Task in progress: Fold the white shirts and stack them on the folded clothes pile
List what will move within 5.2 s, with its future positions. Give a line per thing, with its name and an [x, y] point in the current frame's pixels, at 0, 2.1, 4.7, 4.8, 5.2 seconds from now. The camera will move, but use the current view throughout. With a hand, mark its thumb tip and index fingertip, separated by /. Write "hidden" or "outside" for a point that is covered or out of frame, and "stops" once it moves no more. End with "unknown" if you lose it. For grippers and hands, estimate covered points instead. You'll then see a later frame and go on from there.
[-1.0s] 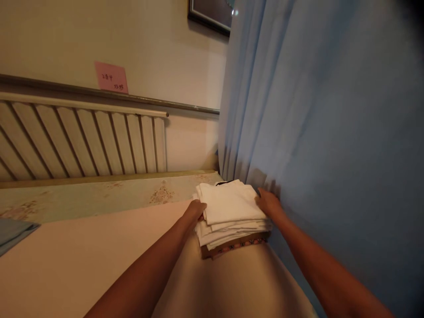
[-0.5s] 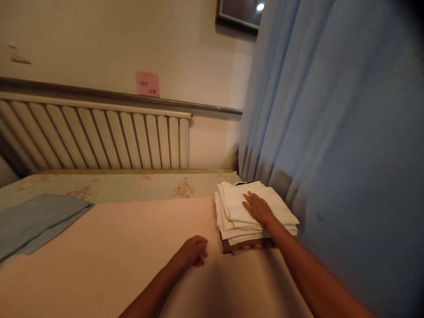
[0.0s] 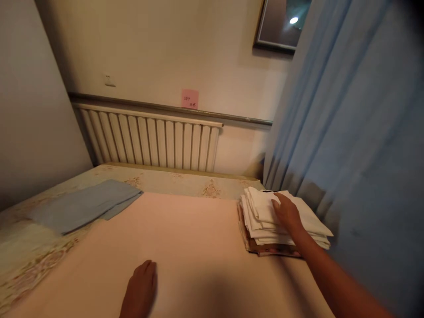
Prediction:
light blue shirt: [89, 204] [89, 204] [195, 286] [228, 292] [209, 277]
left hand: [154, 273]/[158, 265] [83, 237]/[76, 234] outside/[118, 299] outside/[121, 305] unknown

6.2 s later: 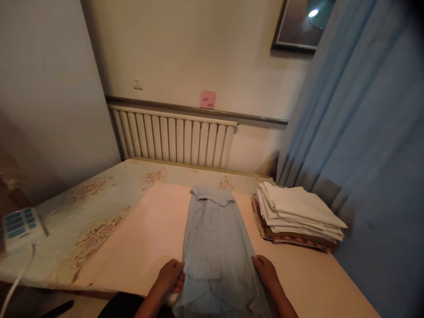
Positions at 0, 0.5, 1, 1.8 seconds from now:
left hand: [184, 261]/[182, 270] [190, 272]/[183, 284] [180, 280]/[174, 288] [179, 289]/[173, 301]
right hand: [254, 256]/[251, 261] [259, 275]/[254, 276] [266, 280]/[262, 279] [266, 314]/[257, 290]

